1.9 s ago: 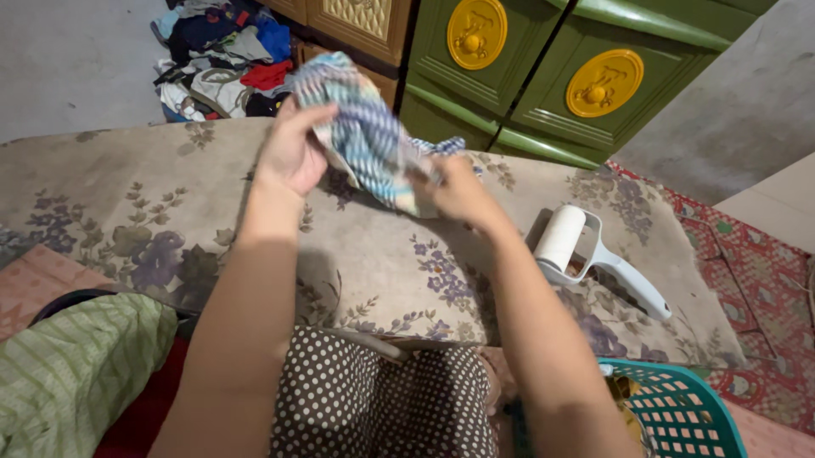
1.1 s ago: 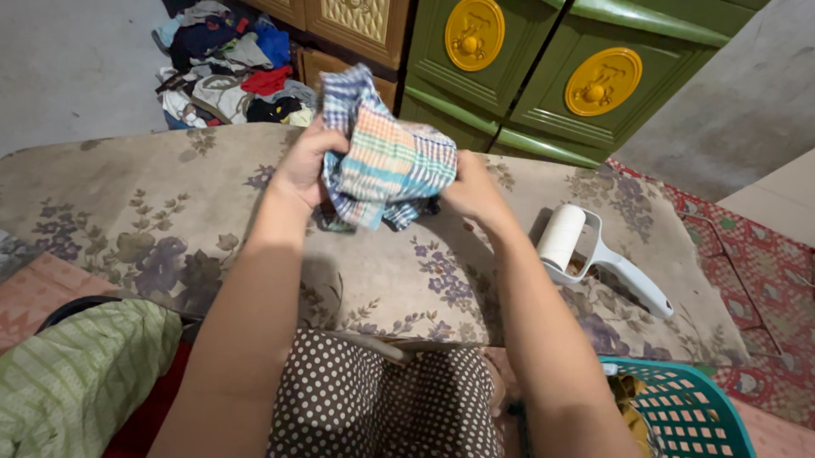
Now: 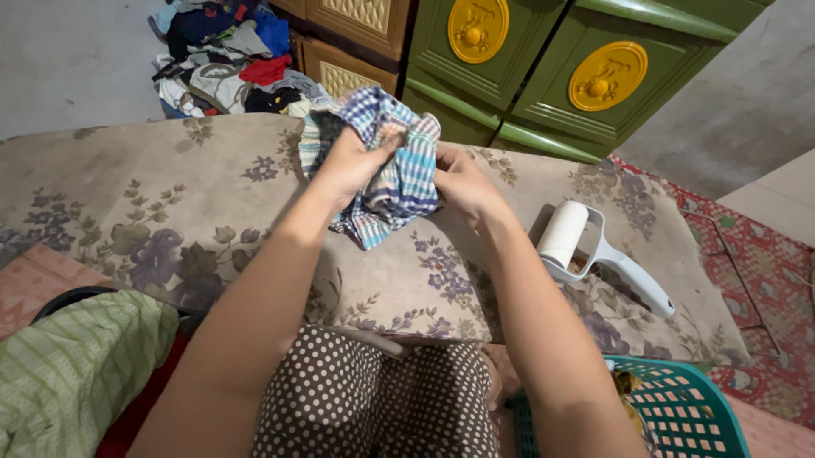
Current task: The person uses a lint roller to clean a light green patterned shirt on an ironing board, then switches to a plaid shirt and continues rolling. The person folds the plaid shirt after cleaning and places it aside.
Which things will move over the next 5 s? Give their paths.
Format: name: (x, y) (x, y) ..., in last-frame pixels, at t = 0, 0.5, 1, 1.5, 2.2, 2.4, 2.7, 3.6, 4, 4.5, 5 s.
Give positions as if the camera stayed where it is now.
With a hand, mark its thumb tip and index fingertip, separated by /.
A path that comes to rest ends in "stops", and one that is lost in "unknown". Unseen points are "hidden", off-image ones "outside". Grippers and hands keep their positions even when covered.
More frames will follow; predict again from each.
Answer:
multicolored plaid shorts: (388, 168) (394, 153) (370, 159) (358, 198) (379, 223) (387, 109) (421, 57) (346, 209) (340, 209) (341, 207) (349, 212)
left hand: (397, 138)/(400, 127) (367, 100)/(365, 101) (308, 140)/(319, 121) (297, 207)/(314, 188) (259, 194)/(270, 187) (277, 49)/(278, 46) (229, 22)/(224, 17) (249, 274)/(249, 247) (448, 304)/(451, 254) (457, 305)/(455, 288) (468, 320)/(470, 300)
right hand: (416, 168)/(410, 161) (468, 121)/(457, 119) (455, 156)/(470, 148) (447, 167)/(443, 166) (527, 209)/(520, 190) (549, 74)/(566, 53) (615, 82)/(629, 63) (486, 308)/(479, 277) (491, 260)/(477, 234) (478, 217)/(476, 214) (509, 218)/(495, 217)

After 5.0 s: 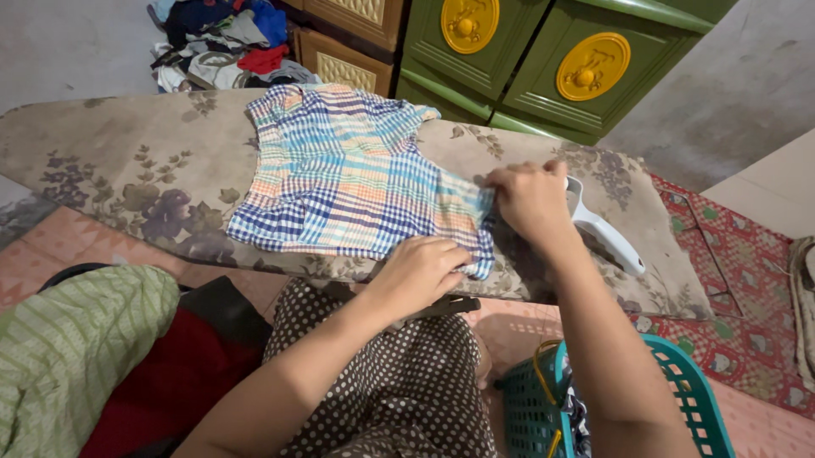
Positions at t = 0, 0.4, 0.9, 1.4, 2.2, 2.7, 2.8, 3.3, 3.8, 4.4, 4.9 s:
multicolored plaid shorts: (353, 176) (363, 182) (370, 186) (362, 191) (356, 181) (358, 179) (342, 168) (347, 181) (372, 185) (311, 176) (332, 191)
white lint roller with gray handle: (588, 220) (588, 220) (526, 181) (307, 162) (430, 191) (431, 222) (354, 215) (501, 224) (595, 189) stops
left hand: (463, 279)/(466, 261) (483, 327)/(498, 277) (305, 179)/(277, 174) (277, 161)/(262, 165) (275, 169)/(259, 169) (276, 169)/(261, 167) (276, 168)/(261, 167) (278, 170)/(256, 160) (336, 245)/(342, 243) (352, 239)/(330, 215) (400, 255)/(377, 247)
right hand: (503, 188)/(490, 188) (538, 187)/(547, 156) (581, 185)/(576, 197) (368, 169)/(376, 178) (486, 190)/(496, 196) (503, 217)/(502, 221) (419, 211)/(427, 220) (555, 220)/(551, 222) (544, 225)/(539, 199) (441, 197)/(458, 192) (491, 183)/(486, 186)

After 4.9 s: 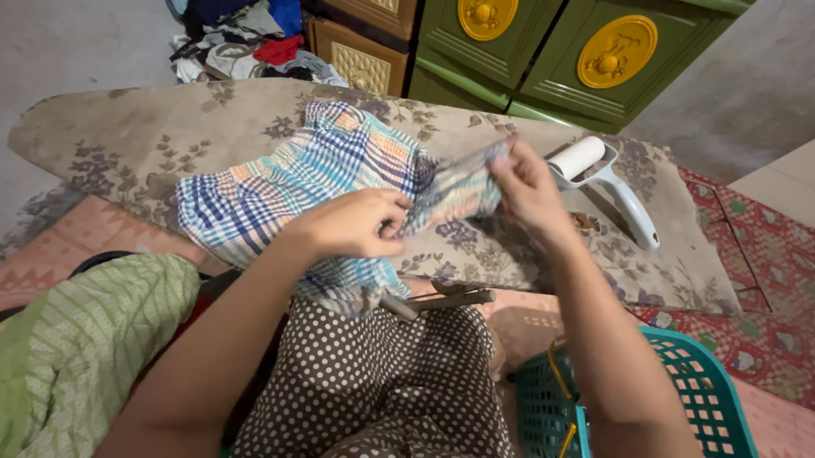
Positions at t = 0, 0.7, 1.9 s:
multicolored plaid shorts: (331, 178) (360, 204) (340, 225)
white lint roller with gray handle: (604, 176) (604, 176) (384, 181)
left hand: (400, 243)/(377, 234) (375, 135)/(373, 115) (296, 149)/(281, 152)
right hand: (494, 168)/(489, 172) (485, 229)/(498, 183) (417, 181)/(413, 182)

